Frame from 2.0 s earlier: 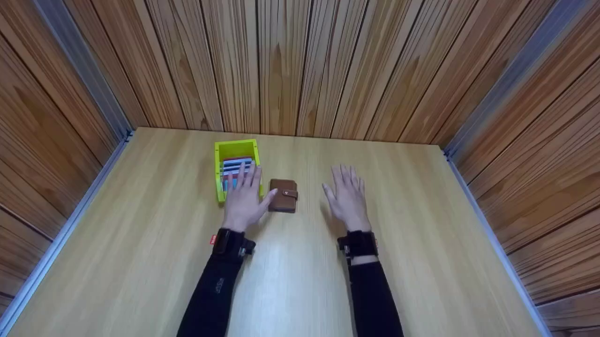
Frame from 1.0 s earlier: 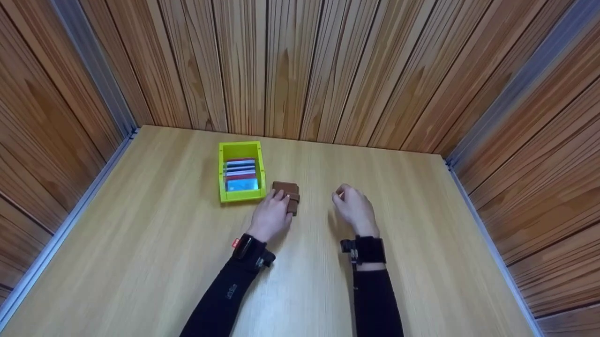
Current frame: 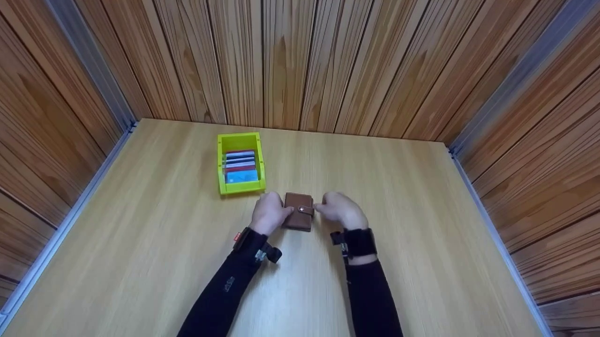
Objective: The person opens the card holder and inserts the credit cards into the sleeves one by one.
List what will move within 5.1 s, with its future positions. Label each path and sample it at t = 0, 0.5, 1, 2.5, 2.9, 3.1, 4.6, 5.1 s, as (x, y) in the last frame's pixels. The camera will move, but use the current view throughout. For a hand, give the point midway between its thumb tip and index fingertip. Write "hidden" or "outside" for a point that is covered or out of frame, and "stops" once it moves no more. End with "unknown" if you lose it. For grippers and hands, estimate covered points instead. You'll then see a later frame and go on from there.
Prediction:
brown leather card holder: (298, 212) (301, 229) (302, 229) (305, 227) (302, 226) (301, 227) (296, 227) (294, 224)
left hand: (293, 212) (297, 224) (297, 226) (301, 222) (296, 223) (294, 224) (287, 214) (303, 224)
right hand: (323, 208) (319, 229) (314, 232) (317, 227) (332, 224) (333, 223) (326, 232) (326, 231)

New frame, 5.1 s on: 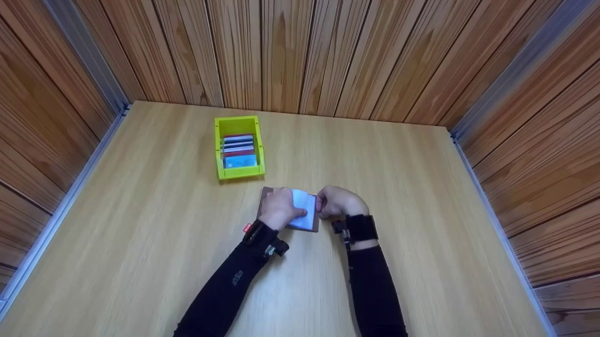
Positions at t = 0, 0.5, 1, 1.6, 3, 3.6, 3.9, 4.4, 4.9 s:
blue credit card: (240, 161) (240, 161) (240, 161) (240, 161) (240, 161) (251, 157) stops
left hand: (303, 209) (284, 201) (272, 210) (272, 195) (251, 156) stops
right hand: (327, 216) (326, 216) (328, 215) (320, 193) (322, 180) stops

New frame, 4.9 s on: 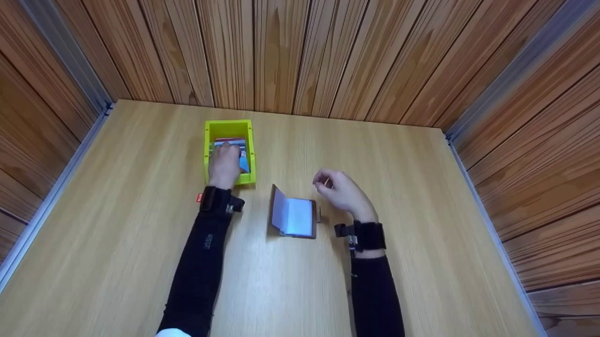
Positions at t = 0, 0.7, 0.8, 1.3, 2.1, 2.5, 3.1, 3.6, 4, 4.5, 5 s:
blue credit card: (243, 163) (242, 158) (242, 156) (267, 172) (273, 212) (275, 216) (283, 217) (288, 217) (290, 218) (295, 218) (299, 218)
left hand: (244, 161) (249, 154) (250, 151) (270, 152) (278, 199) (281, 206) (288, 207) (291, 207) (290, 212) (292, 209) (295, 208)
right hand: (319, 185) (320, 185) (320, 185) (319, 186) (307, 218) (312, 220) (312, 220) (312, 219) (317, 216) stops

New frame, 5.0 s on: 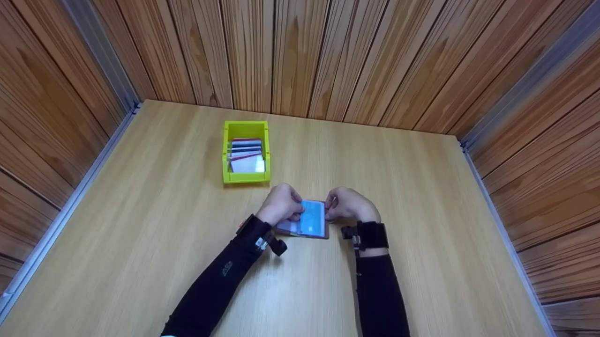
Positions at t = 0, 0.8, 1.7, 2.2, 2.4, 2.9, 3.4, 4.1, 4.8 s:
white patterned credit card: (247, 165) (247, 165) (257, 162) (258, 163) (258, 162) (255, 158) (258, 156) (320, 172) (336, 180)
left hand: (306, 207) (265, 153) (255, 159) (260, 161) (260, 161) (262, 158) (264, 146) (321, 182) (319, 207)
right hand: (331, 216) (331, 214) (330, 215) (330, 215) (330, 215) (331, 215) (329, 208) (324, 172) (342, 181)

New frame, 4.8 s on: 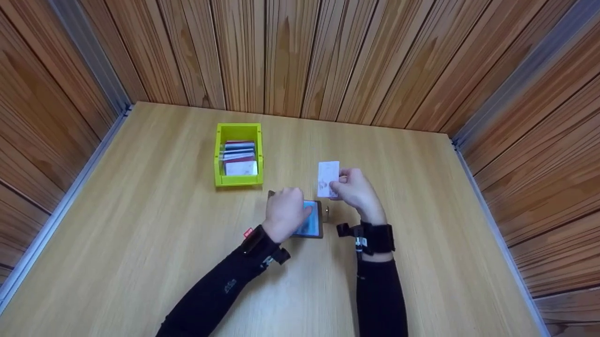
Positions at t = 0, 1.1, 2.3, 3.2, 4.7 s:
blue credit card: (308, 218) (279, 216) (279, 214) (277, 215) hidden
white patterned credit card: (328, 179) (328, 180) (306, 211) (296, 214) (282, 214)
left hand: (312, 207) (285, 204) (278, 205) stops
right hand: (336, 180) (337, 176) (316, 202) (308, 207) (296, 217)

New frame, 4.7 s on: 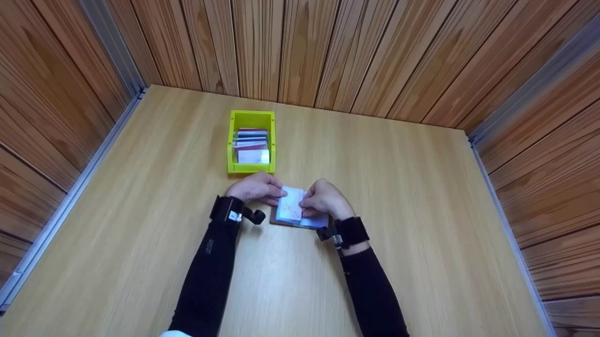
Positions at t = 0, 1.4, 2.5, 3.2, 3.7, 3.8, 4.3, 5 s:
white patterned credit card: (253, 156) (253, 156) (261, 153) (254, 139) (279, 160) (289, 169) (296, 190) (296, 204)
left hand: (289, 195) (262, 144) (261, 145) (257, 131) (276, 149) (285, 157) (295, 182) (296, 195)
right hand: (306, 208) (327, 177) (328, 178) (328, 178) (326, 180) (322, 183) (314, 200) (323, 204)

